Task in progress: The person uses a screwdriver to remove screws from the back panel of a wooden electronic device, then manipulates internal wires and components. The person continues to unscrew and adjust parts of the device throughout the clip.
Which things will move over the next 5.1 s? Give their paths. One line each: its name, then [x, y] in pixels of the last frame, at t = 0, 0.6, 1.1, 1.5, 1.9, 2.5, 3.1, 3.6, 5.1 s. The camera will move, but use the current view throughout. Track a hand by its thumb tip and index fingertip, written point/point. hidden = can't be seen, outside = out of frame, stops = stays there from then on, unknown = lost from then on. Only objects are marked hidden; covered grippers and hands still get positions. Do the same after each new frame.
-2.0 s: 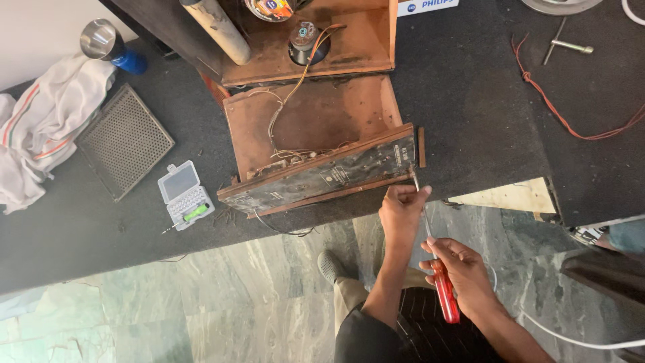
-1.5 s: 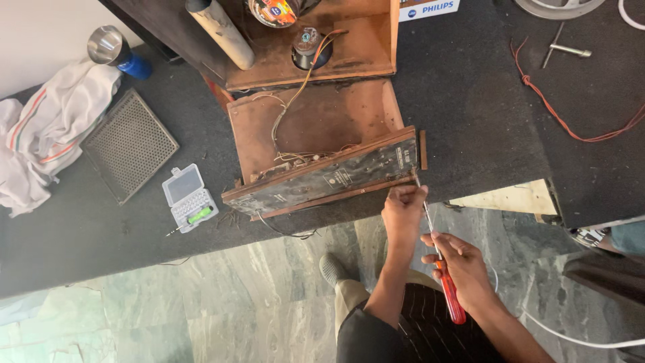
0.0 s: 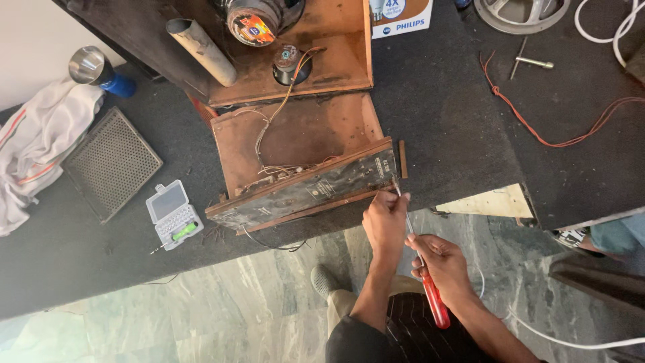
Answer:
red-handled screwdriver: [423, 268] [420, 268] [423, 269] [424, 269] [426, 269] [428, 268] [440, 277] [437, 273] [386, 278]
left hand: [407, 196]/[399, 204] [404, 194]/[399, 202] [404, 195]/[395, 200] [403, 196]/[398, 202] [403, 194]/[403, 200] [401, 192]/[399, 196] [396, 179]/[394, 184] [391, 177]/[398, 185] [358, 208]/[362, 209]
right hand: [413, 239]/[408, 245] [415, 236]/[408, 245] [410, 236]/[411, 245] [413, 235]/[406, 240] [413, 231]/[409, 236] [408, 232]/[413, 233] [421, 240]/[427, 243] [420, 236]/[423, 239] [378, 244]/[369, 248]

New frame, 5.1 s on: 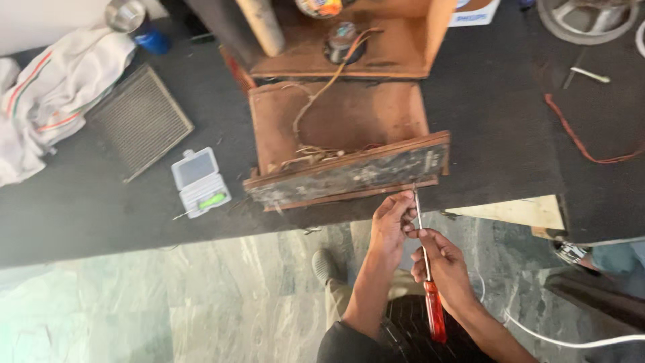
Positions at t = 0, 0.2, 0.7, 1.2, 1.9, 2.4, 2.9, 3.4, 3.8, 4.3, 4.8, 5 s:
red-handled screwdriver: [427, 270] [383, 283] [310, 296] [289, 282] [306, 282] [356, 299] [383, 307] [403, 304] [428, 291] [422, 263] stops
left hand: [406, 197]/[408, 199] [358, 209]/[362, 210] [272, 218]/[279, 213] [265, 196]/[268, 196] [288, 229]/[298, 226] [340, 246]/[348, 243] [373, 256]/[376, 248] [397, 253]/[394, 246] [415, 230]/[412, 233] [408, 202]/[402, 209] stops
right hand: [423, 235]/[411, 239] [376, 247]/[364, 251] [300, 263]/[296, 268] [282, 248]/[279, 255] [302, 254]/[295, 256] [352, 265]/[346, 270] [381, 269]/[371, 272] [402, 265]/[392, 269] [423, 256]/[411, 258] [424, 263]/[407, 258] stops

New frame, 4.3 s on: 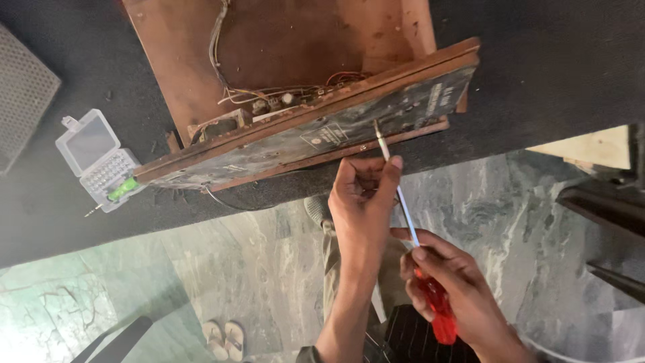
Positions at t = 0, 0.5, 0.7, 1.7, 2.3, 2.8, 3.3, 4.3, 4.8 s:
red-handled screwdriver: [416, 245] [412, 240] [414, 242] [412, 243] [409, 243] [410, 243] [412, 224] [411, 255] [420, 242]
left hand: [393, 160]/[384, 170] [391, 159]/[383, 170] [392, 159]/[383, 172] [389, 155]/[380, 171] [387, 151]/[377, 168] [342, 116]/[324, 87] [340, 113]/[336, 84] [339, 113]/[332, 90] [339, 113]/[334, 88]
right hand: [420, 249]/[394, 234] [417, 249]/[393, 234] [418, 250]/[394, 235] [421, 251]/[394, 237] [419, 251]/[391, 237] [416, 241]/[387, 239] [407, 233]/[412, 203] [415, 291]/[403, 257] [413, 289]/[417, 249]

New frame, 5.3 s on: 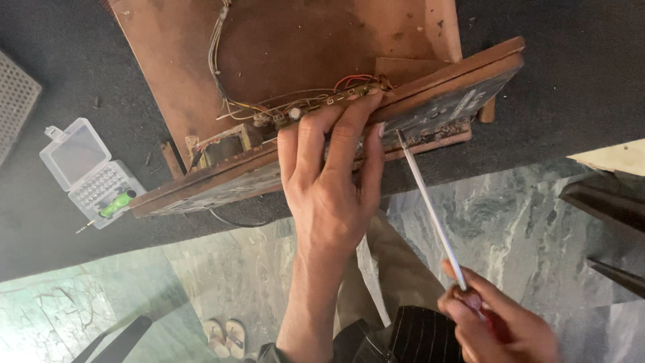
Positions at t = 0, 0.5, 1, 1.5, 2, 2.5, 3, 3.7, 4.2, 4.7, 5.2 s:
red-handled screwdriver: [453, 262] [456, 271] [473, 268] [461, 272] [442, 275] [449, 338] [450, 354] outside [373, 359] [352, 327] [370, 333]
black wooden back panel with circuit board: [335, 139] [331, 139] [329, 138] [329, 142] [323, 167] [289, 217] [312, 151] stops
left hand: [373, 125]/[368, 100] [372, 127]/[366, 99] [374, 125]/[366, 94] [371, 130]/[365, 101] [363, 153]/[361, 120] [340, 228]/[324, 186] [331, 237]/[351, 175] [289, 238]/[346, 186] [287, 240]/[332, 189] [313, 264]/[344, 217] [254, 247]/[286, 202]
right hand: [473, 296]/[441, 277] [462, 311]/[441, 298] [495, 303]/[461, 304] [499, 302]/[460, 289] [449, 306]/[458, 276] [465, 347]/[435, 315] outside/[435, 326] outside/[369, 334] [357, 352]/[351, 336] [341, 330]/[327, 313] [359, 328]/[350, 322]

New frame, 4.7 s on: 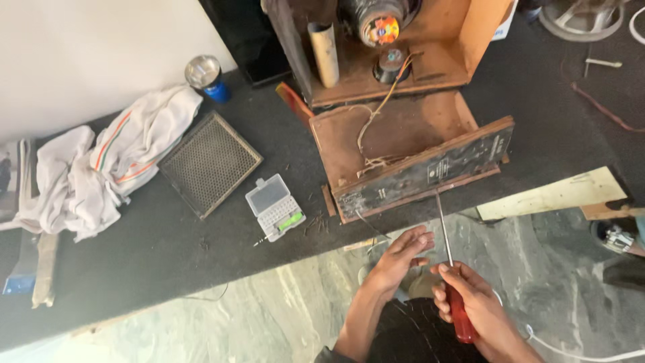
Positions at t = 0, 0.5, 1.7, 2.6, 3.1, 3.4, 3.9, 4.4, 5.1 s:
red-handled screwdriver: [451, 272] [462, 285] [448, 271] [437, 261] [468, 232] [487, 213] [480, 193] [460, 202] [456, 210]
black wooden back panel with circuit board: [427, 171] [427, 171] [427, 171] [427, 171] [427, 171] [420, 155] [415, 152] [412, 158] [408, 165]
left hand: [422, 239]/[426, 229] [392, 230]/[397, 220] [399, 233]/[410, 226] [404, 226]/[414, 222] [428, 198]/[429, 192] [435, 166]/[422, 148] [410, 162]/[405, 142] [406, 166]/[403, 153] [407, 170]/[404, 158]
right hand: [446, 272]/[434, 275] [455, 281]/[448, 285] [438, 275]/[434, 274] [429, 271]/[423, 267] [460, 230]/[456, 243] [475, 208]/[479, 227] [470, 192]/[477, 211] [447, 203]/[452, 222] [444, 209]/[444, 228]

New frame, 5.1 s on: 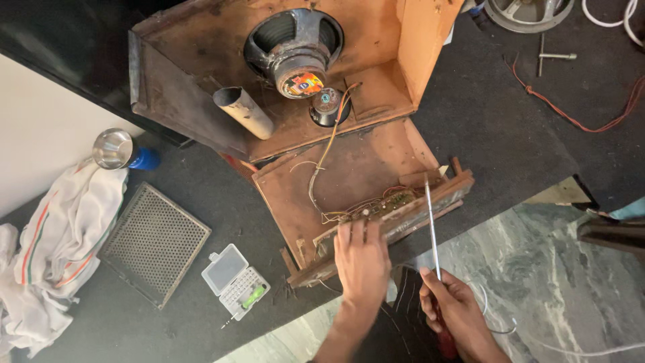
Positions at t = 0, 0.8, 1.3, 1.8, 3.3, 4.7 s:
red-handled screwdriver: [438, 272] [448, 265] [407, 280] [407, 294] [414, 285] [390, 285]
black wooden back panel with circuit board: [383, 229] [351, 193] [353, 184] [342, 170] [364, 182] [347, 178]
left hand: [382, 236]/[377, 221] [327, 224]/[313, 205] [316, 224]/[304, 202] [315, 216]/[302, 199] [343, 203]/[332, 186] [322, 204]/[309, 188]
right hand: [426, 272]/[425, 293] [437, 266]/[435, 287] [402, 281]/[401, 298] [403, 290]/[398, 310] [414, 294]/[404, 284] [394, 293]/[387, 287]

